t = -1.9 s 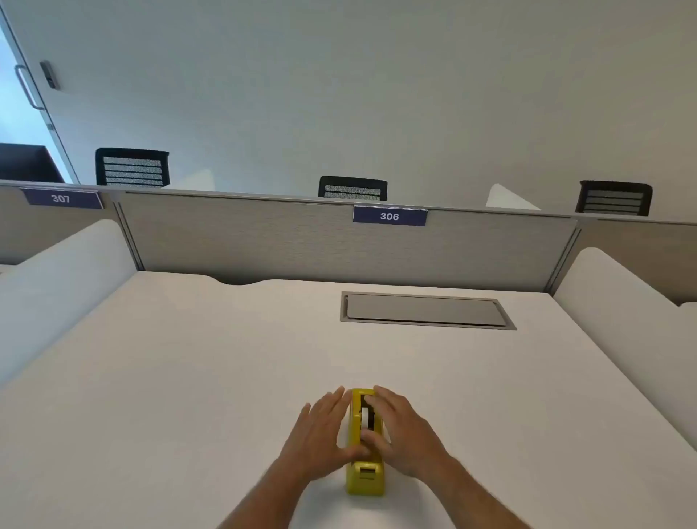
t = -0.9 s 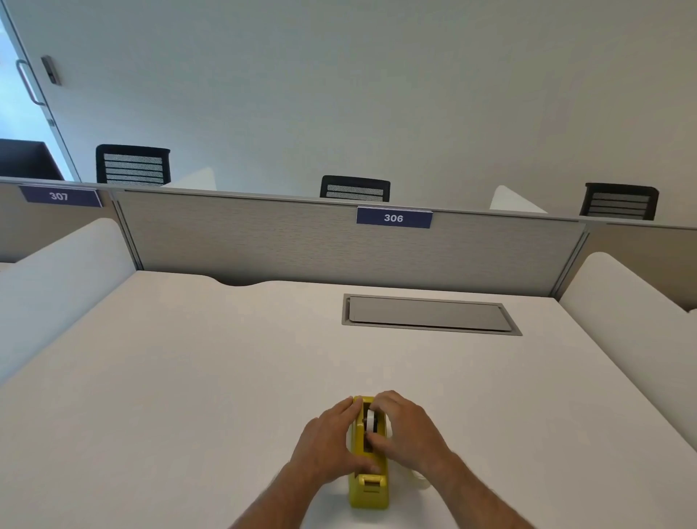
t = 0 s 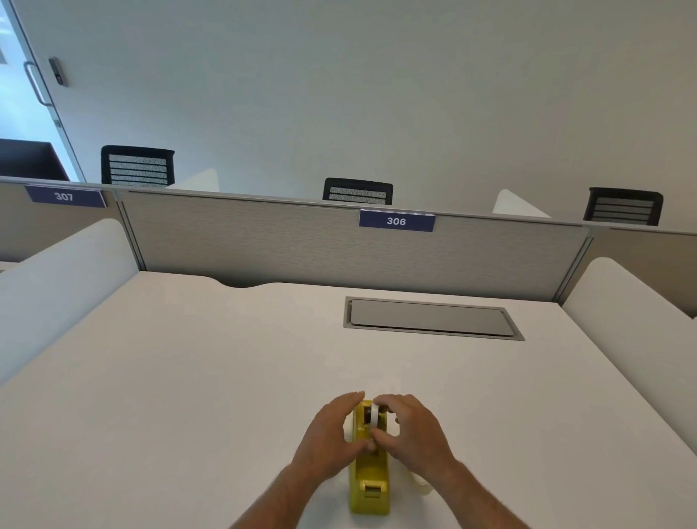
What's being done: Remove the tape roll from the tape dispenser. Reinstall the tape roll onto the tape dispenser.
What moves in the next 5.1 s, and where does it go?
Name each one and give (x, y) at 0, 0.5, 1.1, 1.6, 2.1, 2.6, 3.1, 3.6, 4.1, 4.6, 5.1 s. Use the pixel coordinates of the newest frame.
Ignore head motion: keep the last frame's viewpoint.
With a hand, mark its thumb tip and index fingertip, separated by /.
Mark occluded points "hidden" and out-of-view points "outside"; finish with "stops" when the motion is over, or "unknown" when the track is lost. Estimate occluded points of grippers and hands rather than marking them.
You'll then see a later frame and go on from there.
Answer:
thin white tape roll: (375, 416) (375, 413) (373, 409) (380, 414) (386, 418) (388, 417) (421, 438) (417, 441) (415, 444) (415, 444) hidden
beige tape roll: (420, 482) (420, 482) (420, 482) (420, 482) (420, 482) (420, 482) (420, 482) (420, 482) (420, 482) (418, 472) (400, 431)
left hand: (376, 440)/(365, 389) (366, 422)/(374, 396) (379, 416)/(376, 402) (378, 414)/(384, 403) (382, 417)/(393, 404) (376, 423)/(381, 402) (372, 420)/(369, 402) (374, 423)/(374, 406) (374, 422)/(371, 407) (374, 425)/(372, 408) (379, 430)/(378, 411)
right hand: (371, 429)/(371, 400) (373, 427)/(371, 401) (372, 426)/(379, 406) (383, 415)/(384, 404) (382, 419)/(381, 411) (386, 415)/(386, 405) (430, 439)/(422, 431) (430, 440)/(425, 445) (403, 460)/(428, 447) (396, 473)/(420, 452) (393, 449)/(401, 417)

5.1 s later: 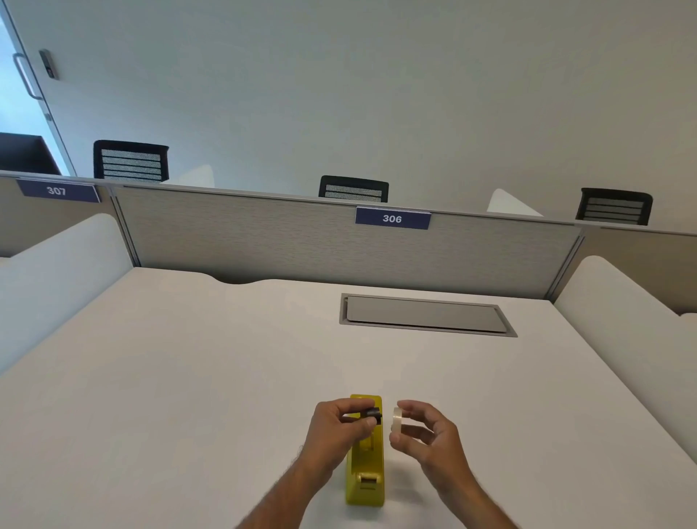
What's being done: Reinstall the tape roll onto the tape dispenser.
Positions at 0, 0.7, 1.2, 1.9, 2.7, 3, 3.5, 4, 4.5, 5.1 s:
black dispenser spindle: (371, 416) (378, 415) (376, 417) (366, 418) (365, 418) (365, 418) (364, 419) (365, 419) (366, 423) (363, 427)
beige tape roll: (396, 423) (387, 415) (382, 416) (367, 419) (368, 416) (366, 416) (365, 418) (366, 418) (366, 420) (368, 426)
left hand: (374, 423)/(374, 405) (376, 424)/(379, 404) (373, 424)/(383, 405) (359, 427)/(358, 392) (358, 421)/(355, 386) (359, 421)/(355, 386) (357, 427)/(367, 400) (362, 422)/(369, 405) (361, 420)/(367, 408) (364, 440)/(367, 404)
right hand: (389, 442)/(397, 411) (382, 435)/(386, 403) (379, 439)/(382, 405) (365, 438)/(367, 404) (364, 434)/(364, 402) (364, 433)/(363, 402) (365, 435)/(361, 403) (365, 431)/(364, 400) (365, 436)/(364, 413) (365, 443)/(364, 414)

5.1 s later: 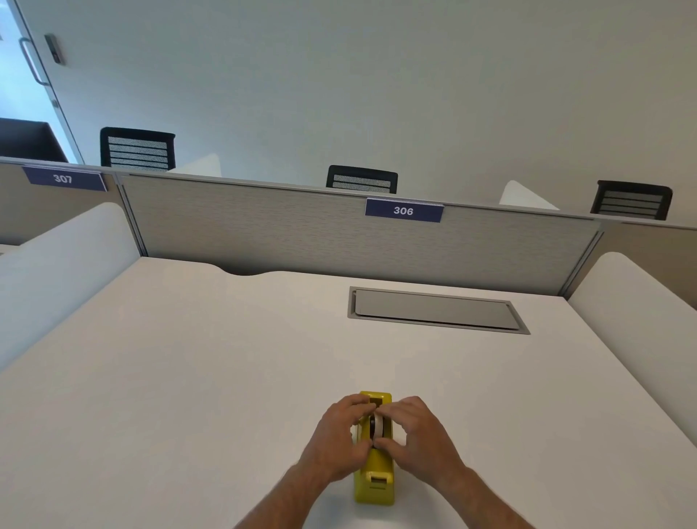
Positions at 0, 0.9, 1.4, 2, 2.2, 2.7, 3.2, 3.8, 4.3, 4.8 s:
right hand: (375, 441)/(374, 412) (376, 433)/(375, 422) (379, 430)/(376, 418) (378, 428)/(377, 423) (378, 423)/(378, 423) (381, 431)/(378, 418) (379, 428)/(378, 422) (378, 432)/(377, 416) (378, 426)/(376, 419) (379, 422)/(378, 419)

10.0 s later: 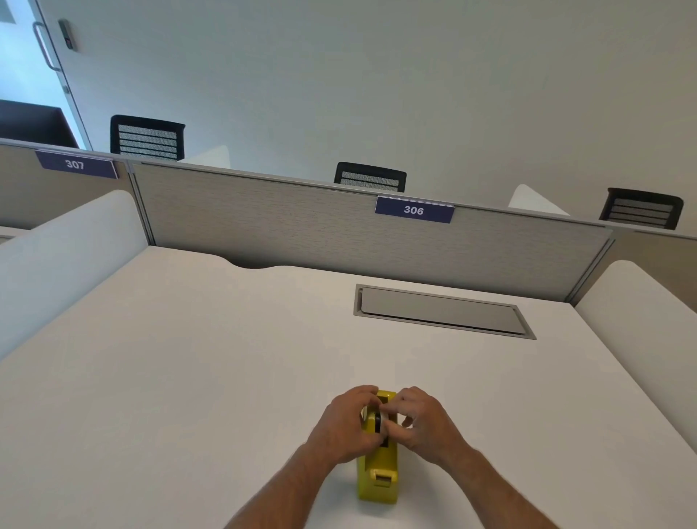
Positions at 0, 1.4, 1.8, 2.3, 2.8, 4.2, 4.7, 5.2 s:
left hand: (387, 433)/(384, 405) (386, 435)/(387, 405) (387, 435)/(387, 404) (387, 436)/(387, 404) (387, 436)/(388, 404) (381, 458)/(377, 388) stops
right hand: (382, 424)/(377, 412) (380, 422)/(375, 413) (383, 421)/(377, 413) (385, 426)/(385, 426) (383, 417)/(387, 420) (380, 457)/(386, 449) (382, 467)/(389, 463) (386, 485)/(393, 493)

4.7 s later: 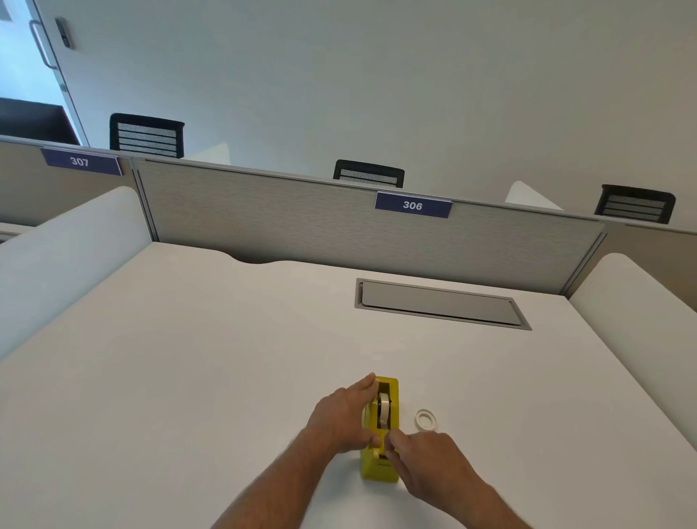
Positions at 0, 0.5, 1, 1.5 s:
right hand: (385, 445)/(391, 443) (389, 462)/(396, 470) (384, 477)/(385, 466) (386, 476)/(391, 470)

